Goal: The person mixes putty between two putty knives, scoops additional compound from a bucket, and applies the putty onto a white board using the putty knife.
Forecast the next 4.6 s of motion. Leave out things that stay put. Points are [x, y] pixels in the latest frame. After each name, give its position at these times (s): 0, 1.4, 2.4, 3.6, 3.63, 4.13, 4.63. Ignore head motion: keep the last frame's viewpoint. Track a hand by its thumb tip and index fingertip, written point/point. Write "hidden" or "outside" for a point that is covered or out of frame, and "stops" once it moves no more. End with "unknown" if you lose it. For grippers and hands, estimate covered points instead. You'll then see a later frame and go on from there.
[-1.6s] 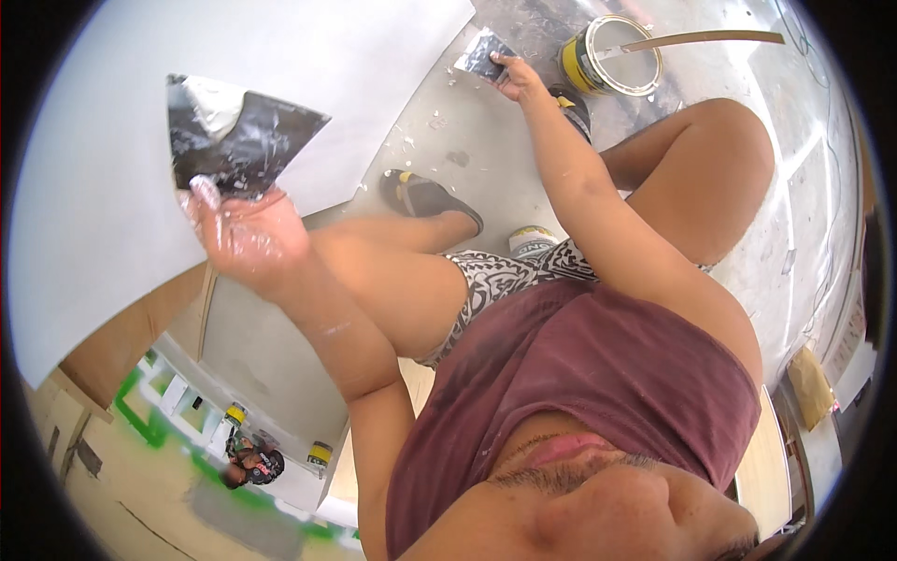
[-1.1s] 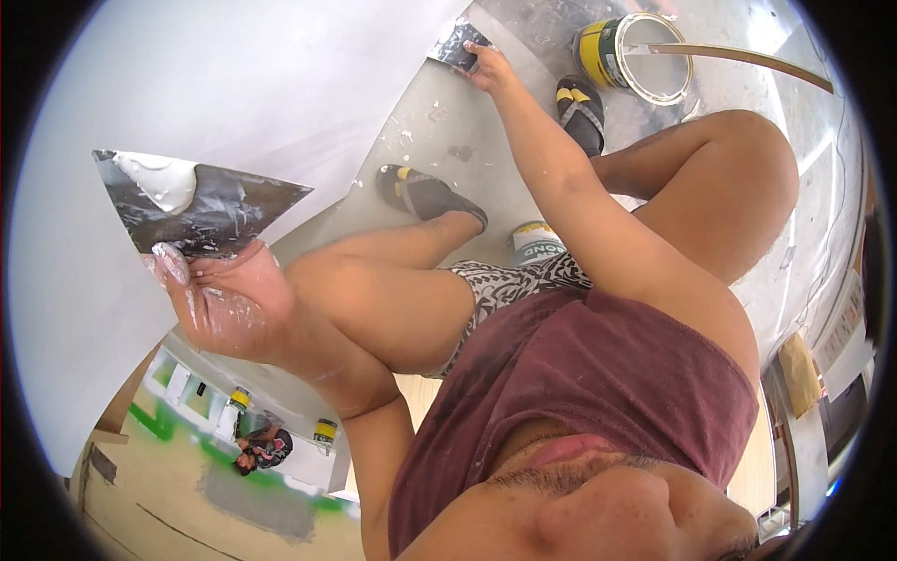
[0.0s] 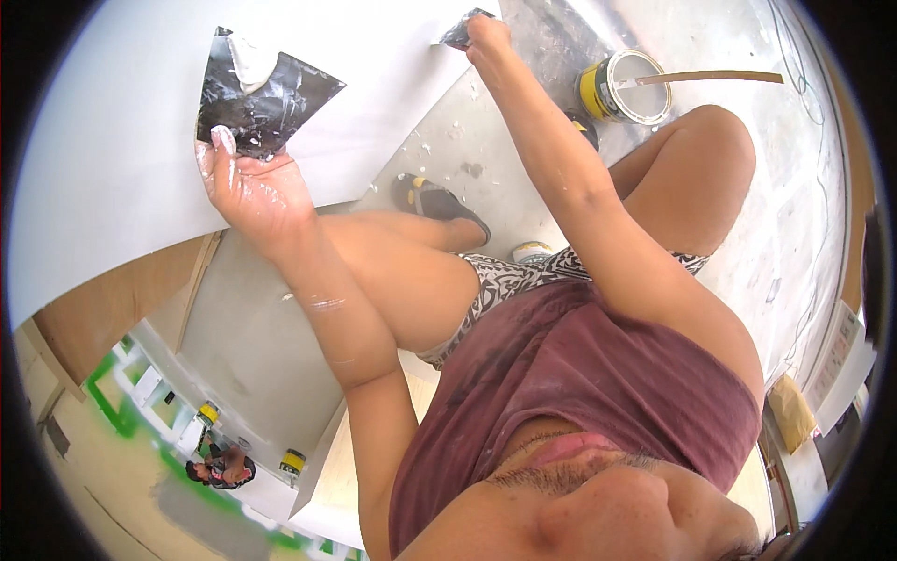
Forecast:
metal putty knife with a blob of putty: [261, 95] [250, 109] [259, 106] [249, 110] [254, 107] [256, 102] [272, 84]
metal putty knife with a smeared blade: [464, 31] [497, 68] [482, 25] [517, 54] [521, 53] [516, 42] [507, 55]
left hand: [219, 127]/[213, 122] [213, 128]/[206, 126] [210, 142]/[207, 140] [207, 139]/[199, 133] [209, 137]/[201, 130] [209, 127]/[206, 113] [222, 119]/[213, 123]
right hand: [471, 13]/[466, 8] [500, 64]/[505, 62] [487, 7]/[493, 4] [519, 48]/[524, 46] [520, 49]/[525, 47] [514, 33]/[520, 30] outside

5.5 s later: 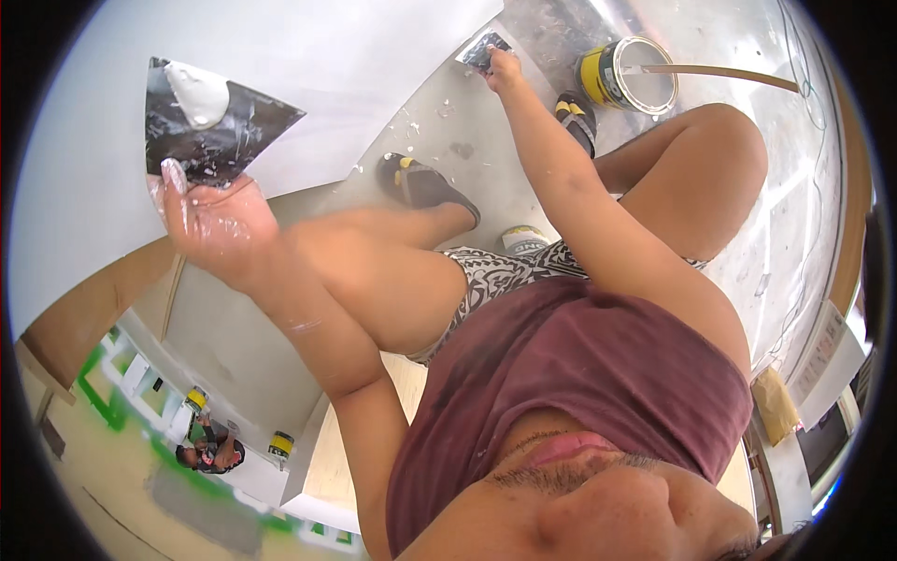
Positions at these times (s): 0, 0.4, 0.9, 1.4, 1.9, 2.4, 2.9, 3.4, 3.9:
metal putty knife with a smeared blade: [484, 53] [482, 48] outside [477, 18] [489, 46] [477, 55] [441, 6] outside hidden
left hand: [169, 169]/[161, 159] [165, 161]/[161, 157] [165, 164]/[163, 163] [169, 176]/[164, 174] [168, 179]/[166, 169] [168, 167]/[164, 160] [167, 182]/[170, 178] [167, 172]/[165, 164] [168, 168]/[162, 160]
right hand: [486, 44]/[491, 42] [484, 40]/[489, 39] outside outside [492, 37]/[497, 34] [480, 48]/[483, 46] outside outside outside

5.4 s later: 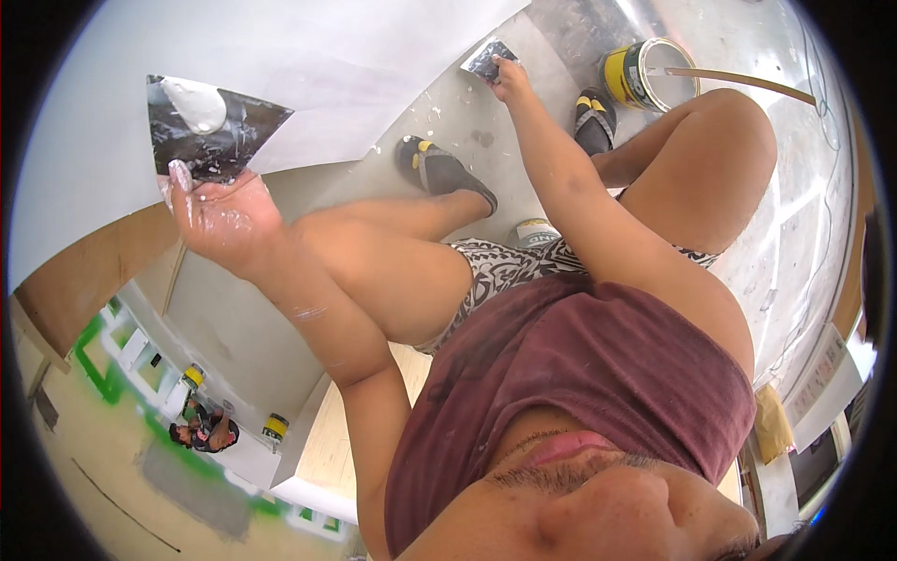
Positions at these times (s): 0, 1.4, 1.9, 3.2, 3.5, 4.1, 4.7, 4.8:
metal putty knife with a blob of putty: [210, 129] [243, 99] [262, 86] [236, 187] [251, 192] [250, 206] [250, 197] [248, 198]
metal putty knife with a smeared blade: [488, 60] [341, 10] outside [483, 67] [470, 77] [466, 72] [420, 14] [440, 17]
left hand: [175, 167]/[166, 161] [213, 145]/[206, 130] [232, 124]/[225, 111] [198, 235]/[184, 204] [195, 239]/[200, 209] [209, 247]/[197, 220] stops
right hand: [490, 55]/[494, 51] [332, 20]/outside [396, 9]/outside [491, 59]/[485, 53] [476, 73]/[473, 68] [470, 66]/[466, 63] outside outside

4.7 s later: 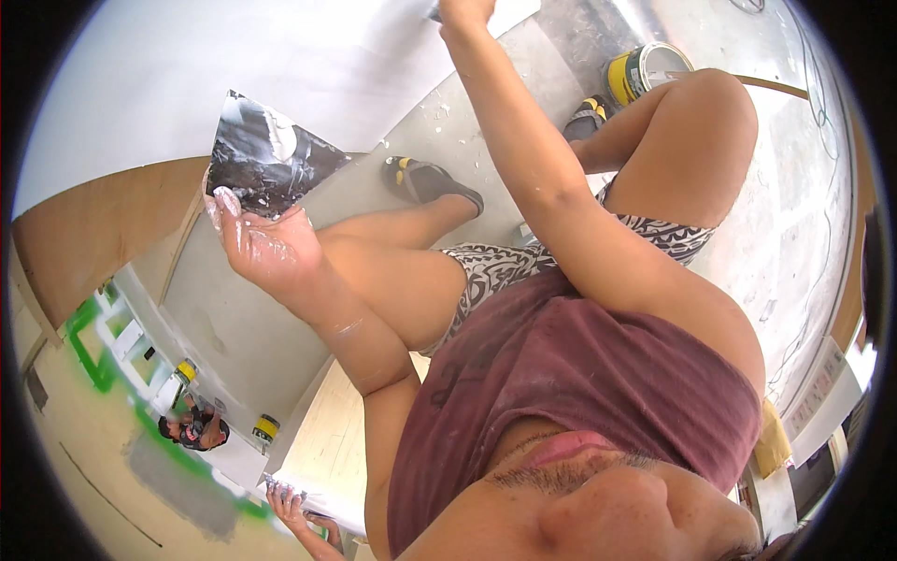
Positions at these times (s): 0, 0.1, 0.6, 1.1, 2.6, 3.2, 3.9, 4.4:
metal putty knife with a blob of putty: [265, 157] [263, 157] [254, 164] [254, 167] [258, 149] [260, 166] [261, 167] [249, 177]
metal putty knife with a smeared blade: [437, 13] [456, 16] [535, 41] [495, 64] [506, 10] [480, 70] [453, 53] [421, 36]
left hand: [215, 199]/[211, 177] [216, 196]/[211, 175] [211, 194]/[205, 173] [212, 188]/[210, 167] [211, 203]/[203, 183] [216, 189]/[212, 166] [218, 199]/[211, 175] [211, 218]/[205, 195]
right hand: outside outside [539, 34]/[550, 27] [499, 59]/[501, 56] [483, 21]/[484, 11] [483, 64]/[487, 60] outside [426, 50]/[422, 27]

